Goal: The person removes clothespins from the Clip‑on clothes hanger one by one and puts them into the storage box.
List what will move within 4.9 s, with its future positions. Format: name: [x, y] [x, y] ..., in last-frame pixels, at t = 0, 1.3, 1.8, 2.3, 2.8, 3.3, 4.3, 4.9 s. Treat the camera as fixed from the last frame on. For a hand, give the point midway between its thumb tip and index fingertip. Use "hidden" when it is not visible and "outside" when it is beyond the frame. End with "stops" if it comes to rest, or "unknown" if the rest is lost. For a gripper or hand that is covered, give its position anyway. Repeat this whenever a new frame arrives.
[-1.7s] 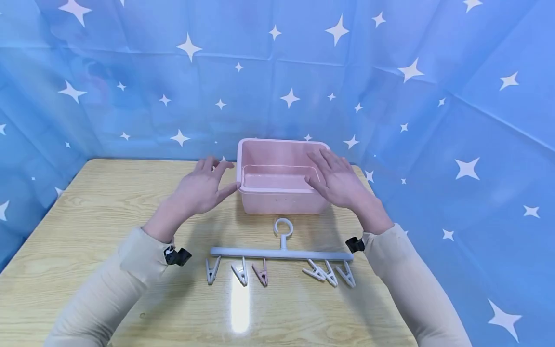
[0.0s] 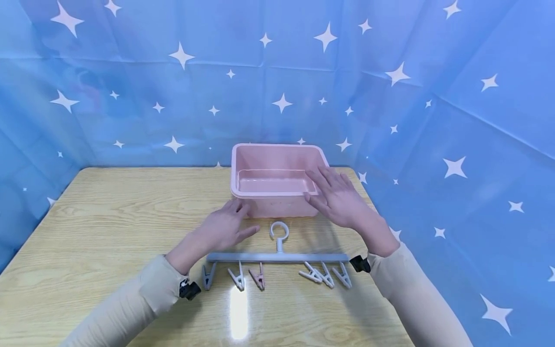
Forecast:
pale blue clip hanger: [279, 257] [280, 256] [280, 256] [280, 253] [279, 251] [274, 239] [253, 198] [238, 182]
white clothespin: [343, 277] [343, 277] [344, 274] [343, 275] [343, 276] [338, 262] [319, 213] [310, 194]
white clothespin: [325, 277] [325, 277] [326, 274] [325, 274] [325, 275] [319, 260] [300, 214] [288, 196]
white clothespin: [310, 274] [310, 274] [312, 272] [309, 272] [307, 271] [301, 258] [276, 215] [266, 197]
left hand: [260, 223] [282, 261] [281, 258] [279, 255] [275, 254] [271, 242] [249, 202] [234, 188]
right hand: [314, 184] [317, 193] [319, 195] unknown

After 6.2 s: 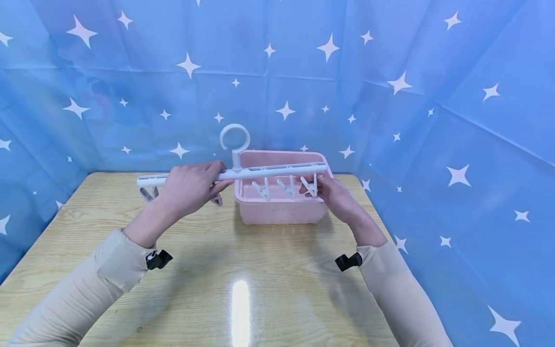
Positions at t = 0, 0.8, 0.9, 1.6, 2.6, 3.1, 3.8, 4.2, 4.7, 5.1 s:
white clothespin: [310, 187] [311, 190] [311, 190] [319, 188] [315, 184] [315, 177] [310, 177] [309, 177] [308, 180] [298, 192]
white clothespin: [263, 190] [262, 191] [262, 191] [259, 190] [257, 189] stops

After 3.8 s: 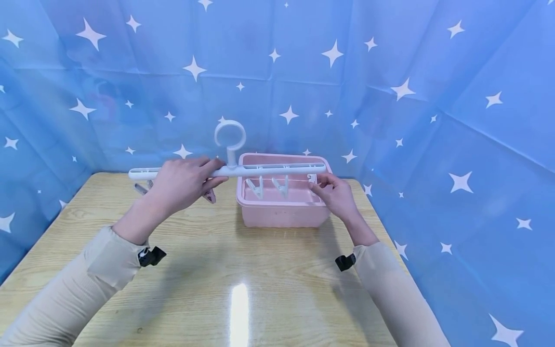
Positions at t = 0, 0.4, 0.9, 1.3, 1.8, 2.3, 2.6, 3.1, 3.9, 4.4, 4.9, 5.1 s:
white clothespin: [313, 180] [312, 181] [312, 183] [300, 195] stops
right hand: [317, 183] [318, 183] [316, 186] [317, 184] [316, 183] [308, 184] [306, 184] [303, 183] [299, 182] [295, 180] stops

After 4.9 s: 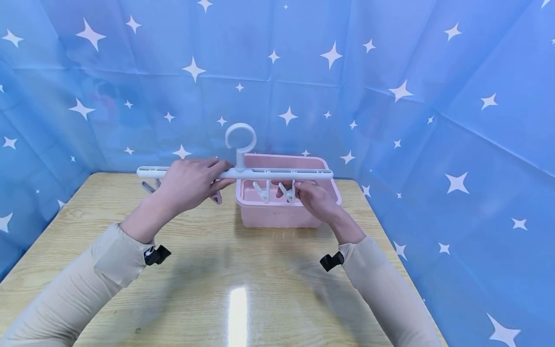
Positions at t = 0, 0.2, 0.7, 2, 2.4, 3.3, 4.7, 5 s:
white clothespin: [288, 192] [288, 193] [289, 193] [293, 191] [294, 190] [295, 183] stops

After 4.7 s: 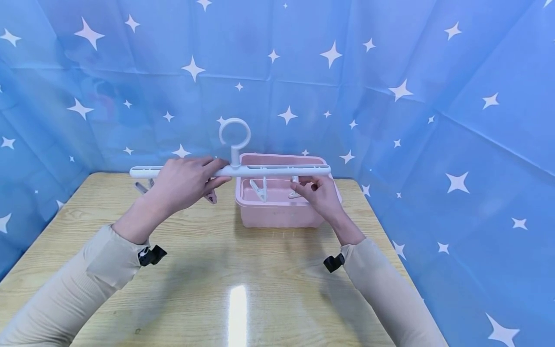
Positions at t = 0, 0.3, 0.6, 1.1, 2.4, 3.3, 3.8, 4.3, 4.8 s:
right hand: [298, 181] [299, 182] [300, 183] [301, 184] [303, 182] [290, 181] [285, 183] [281, 183] [278, 184]

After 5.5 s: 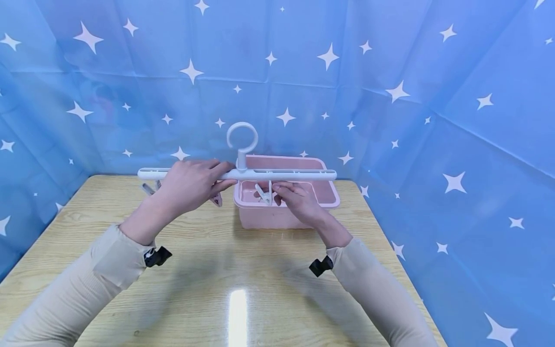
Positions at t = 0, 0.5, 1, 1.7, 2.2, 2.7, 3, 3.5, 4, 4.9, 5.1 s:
white clothespin: [265, 194] [266, 195] [269, 196] [271, 197] [274, 195] [274, 193] [273, 192] [274, 187] [281, 186] hidden hidden
right hand: [274, 186] [272, 189] [273, 188] [277, 189] [279, 188] [279, 187] [278, 186] [280, 186] [287, 190] [291, 185] [292, 184]

